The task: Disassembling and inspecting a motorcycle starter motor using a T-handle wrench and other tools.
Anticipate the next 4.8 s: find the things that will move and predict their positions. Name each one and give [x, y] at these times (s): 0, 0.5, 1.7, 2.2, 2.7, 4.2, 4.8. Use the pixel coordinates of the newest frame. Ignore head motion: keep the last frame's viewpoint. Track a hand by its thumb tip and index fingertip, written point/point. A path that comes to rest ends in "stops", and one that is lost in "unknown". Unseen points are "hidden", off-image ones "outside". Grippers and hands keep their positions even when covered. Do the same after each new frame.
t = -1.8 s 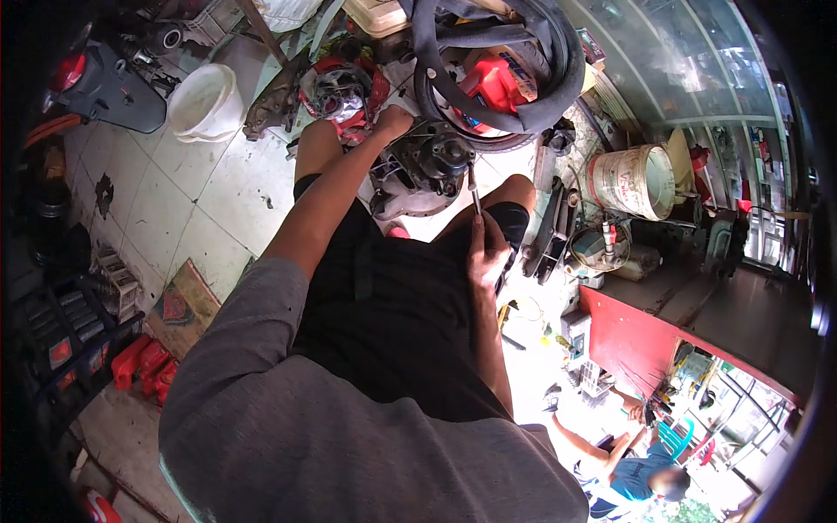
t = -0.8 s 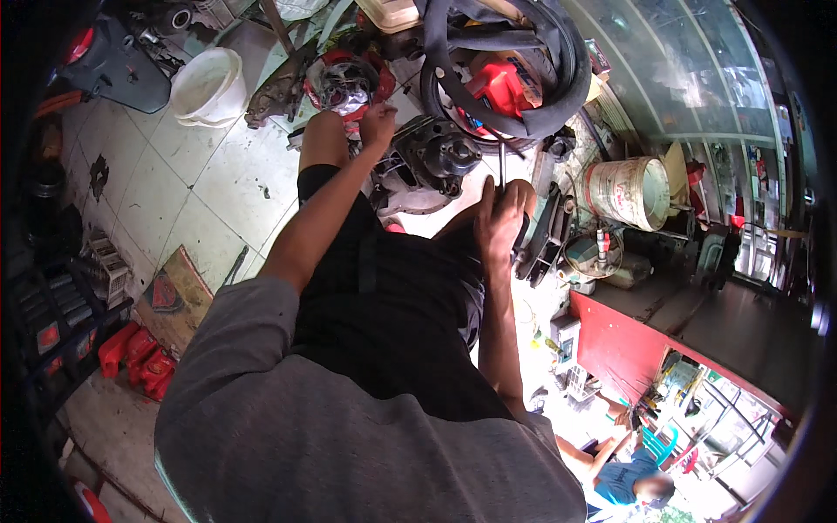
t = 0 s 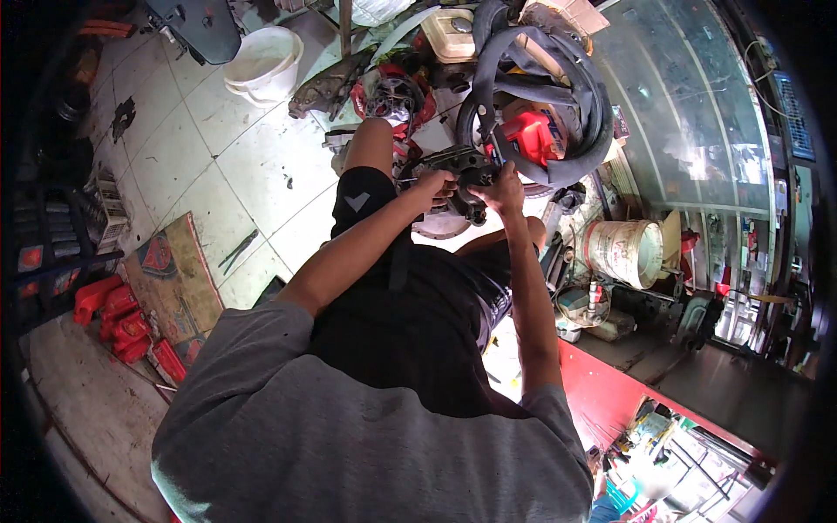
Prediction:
steel T-handle socket wrench: [498, 148] [509, 156] [593, 252] [647, 358] hidden hidden hidden
black cylindrical starter motor body: [473, 180] [485, 188] [542, 217] [616, 256] [481, 249] [446, 261] [463, 264]
silver starter motor nose housing: [456, 171] [461, 172] [521, 164] [599, 144] [460, 144] [406, 180] [446, 205]
left hand: [454, 176]/[455, 179] [466, 183]/[469, 196] [514, 154]/[547, 177] [576, 128]/[627, 179] [422, 133]/[510, 171] [379, 173]/[454, 173] [461, 228]/[478, 193]
right hand: [472, 189]/[505, 170] [482, 195]/[511, 179] [518, 240]/[580, 224] [561, 293]/[653, 295] [527, 273]/[523, 272] [473, 172]/[464, 173] [492, 256]/[443, 225]

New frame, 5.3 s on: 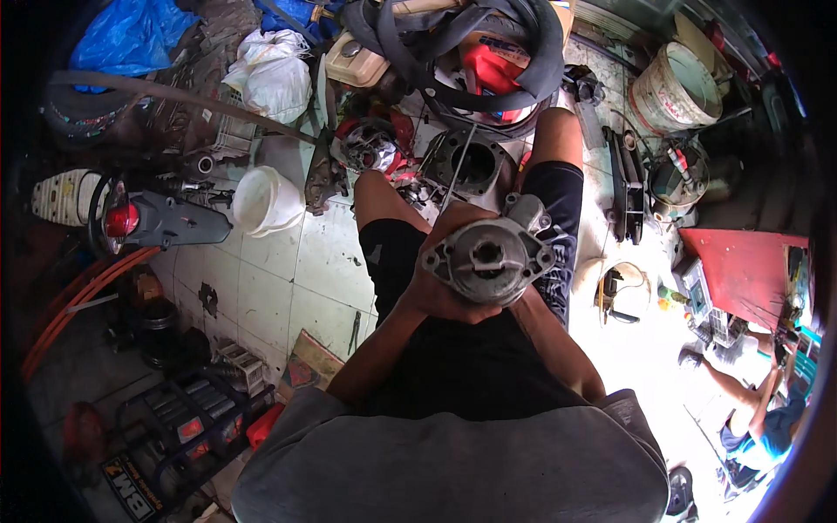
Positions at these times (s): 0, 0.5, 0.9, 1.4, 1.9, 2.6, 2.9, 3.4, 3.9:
black cylindrical starter motor body: [487, 285] [483, 287] [480, 286] [486, 282] [476, 260] [448, 238] [443, 244] [451, 248] [448, 242]
silver starter motor nose housing: [488, 259] [479, 259] [469, 254] [461, 246] [444, 211] [415, 189] [409, 195] [426, 192] [423, 189]
left hand: [498, 305]/[487, 217] [498, 309]/[483, 217] [487, 301]/[467, 207] [476, 293]/[454, 204] [430, 235]/[439, 173] [370, 195]/[405, 169] [368, 197]/[397, 169] [394, 197]/[422, 178] [395, 181]/[423, 170]
right hand: [507, 233]/[471, 224] [507, 238]/[470, 227] [502, 241]/[462, 230] [510, 239]/[474, 226] [502, 230]/[461, 227] [476, 223]/[449, 220] [471, 237]/[452, 219] [476, 249]/[449, 226] [468, 244]/[447, 226]

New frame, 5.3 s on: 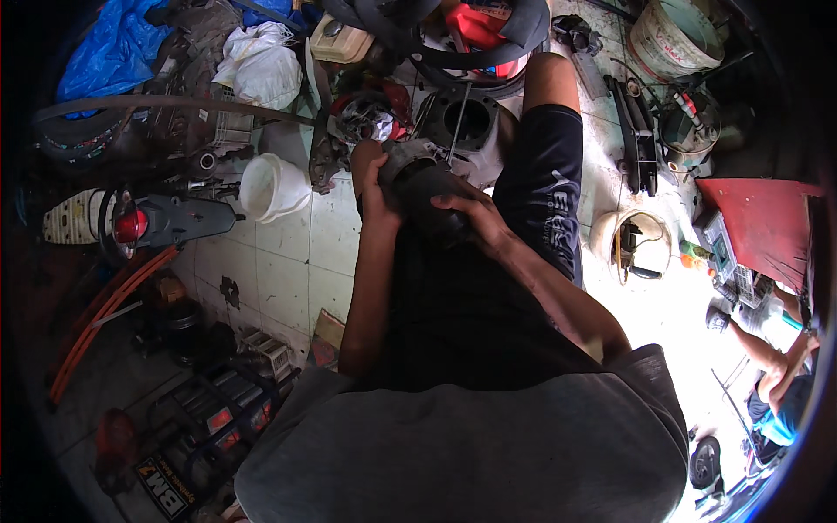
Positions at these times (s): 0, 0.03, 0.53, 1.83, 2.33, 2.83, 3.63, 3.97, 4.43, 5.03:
black cylindrical starter motor body: [433, 204] [433, 204] [432, 205] [451, 211] [454, 210] [454, 214] [455, 219] [453, 218] [457, 222] [483, 241]
silver starter motor nose housing: [407, 156] [407, 155] [407, 162] [415, 156] [417, 156] [421, 162] [426, 167] [423, 167] [430, 168] [461, 196]
left hand: [383, 152]/[403, 147] [383, 152]/[402, 147] [393, 152]/[405, 149] [392, 161]/[382, 114] [387, 159]/[388, 125] [394, 166]/[405, 141] [401, 173]/[410, 149] [407, 178]/[394, 136] [418, 177]/[405, 124] [476, 232]/[462, 152]
right hand: [445, 202]/[441, 181] [445, 202]/[441, 181] [441, 207]/[440, 181] [487, 214]/[452, 183] [487, 196]/[444, 198] [481, 208]/[455, 188] [474, 222]/[462, 185] [472, 228]/[462, 185] [482, 212]/[455, 187] [506, 188]/[468, 183]

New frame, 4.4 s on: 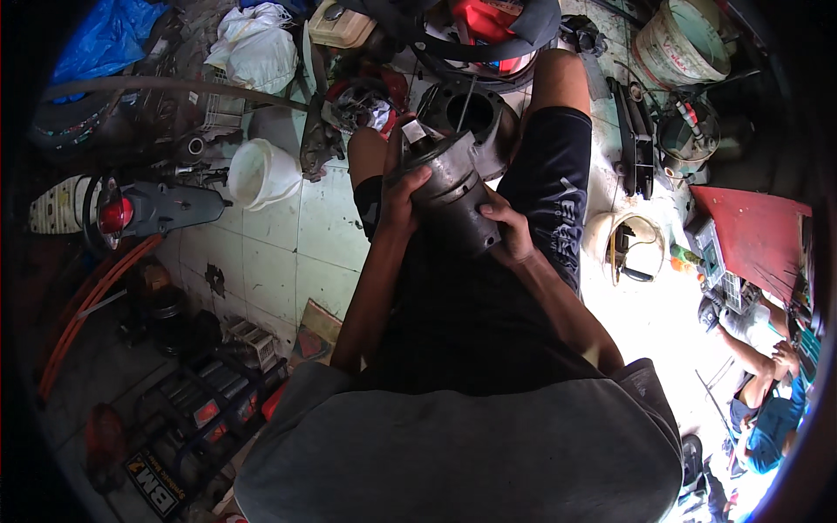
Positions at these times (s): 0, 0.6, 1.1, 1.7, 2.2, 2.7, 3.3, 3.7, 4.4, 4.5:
black cylindrical starter motor body: [463, 220] [490, 241] [506, 255] [469, 209] [442, 196] [440, 195] [436, 202] [435, 202] [436, 208] [439, 211]
silver starter motor nose housing: [438, 162] [470, 194] [496, 230] [446, 147] [427, 148] [424, 146] [421, 149] [423, 149] [416, 157] [414, 161]
left hand: [428, 173]/[415, 115] [489, 235]/[480, 151] [514, 279]/[518, 202] [434, 142]/[443, 128] [400, 143]/[434, 144] [401, 142]/[434, 143] [389, 148]/[427, 140] [388, 154]/[425, 134] [383, 156]/[400, 130] [376, 160]/[405, 137]
right hand: [489, 211]/[460, 183] [514, 187]/[473, 179] [518, 191]/[486, 187] [510, 188]/[469, 182] [492, 189]/[449, 180] [489, 187]/[448, 180] [483, 191]/[447, 184] stops

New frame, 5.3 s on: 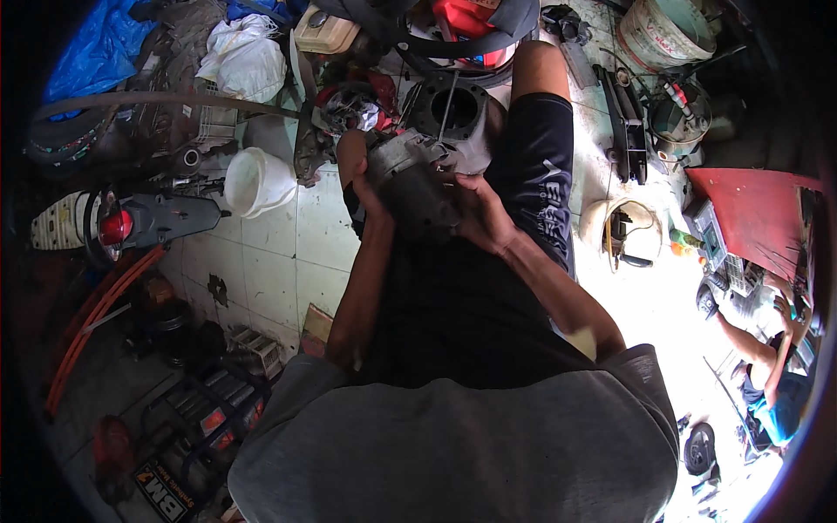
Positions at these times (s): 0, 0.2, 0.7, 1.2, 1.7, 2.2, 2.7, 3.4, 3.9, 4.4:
black cylindrical starter motor body: [421, 203] [417, 200] [417, 195] [422, 190] [484, 206] hidden hidden [495, 220] [498, 225] [501, 231]
silver starter motor nose housing: [395, 156] [396, 151] [401, 145] [398, 147] [447, 151] [517, 255] [522, 256] [449, 202] [500, 219] [465, 241]
left hand: [359, 158]/[385, 132] [361, 154]/[396, 133] [367, 152]/[403, 140] [366, 153]/[396, 139] [447, 178]/[414, 136] [542, 293]/[518, 230] [548, 292]/[527, 231] [517, 251]/[445, 159] [513, 270]/[488, 174] [482, 305]/[484, 159]
right hand: [463, 175]/[428, 174] [462, 173]/[427, 176] [464, 171]/[427, 170] [464, 169]/[430, 172] [500, 166]/[460, 165] [495, 179]/[463, 182] [486, 183]/[463, 188] [479, 171]/[455, 173] [495, 187]/[468, 186] [490, 191]/[459, 191]

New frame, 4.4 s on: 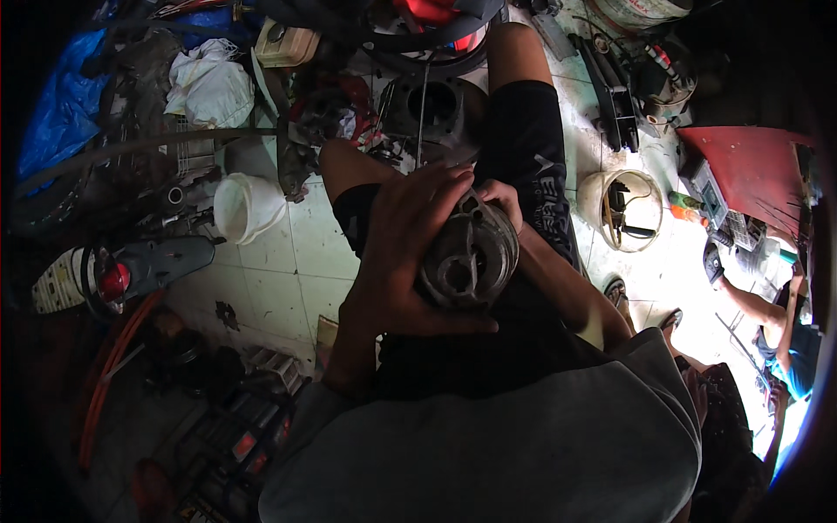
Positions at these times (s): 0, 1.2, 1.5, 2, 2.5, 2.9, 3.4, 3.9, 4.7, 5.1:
black cylindrical starter motor body: [500, 239] [493, 241] [487, 235] [466, 232] [417, 228] [423, 226] [453, 242] [457, 231] [437, 225] [435, 221]
silver starter motor nose housing: [464, 255] [454, 255] [443, 249] [397, 218] [351, 207] [359, 197] [428, 185] [423, 170] [407, 162] [397, 158]
left hand: [489, 324]/[474, 177] [492, 296]/[440, 172] [473, 288]/[435, 182] [409, 242]/[403, 153] [320, 198]/[356, 166] [331, 170]/[365, 162] [425, 133]/[441, 153] [431, 205]/[423, 137] [408, 162]/[397, 141] [406, 152]/[393, 147]
right hand: [482, 193]/[451, 198] [479, 193]/[442, 200] [478, 190]/[441, 198] [475, 178]/[430, 190] [461, 186]/[422, 196] [452, 193]/[427, 213] [470, 222]/[441, 201] [465, 209]/[440, 199] [439, 217]/[426, 201] [433, 212]/[423, 198]

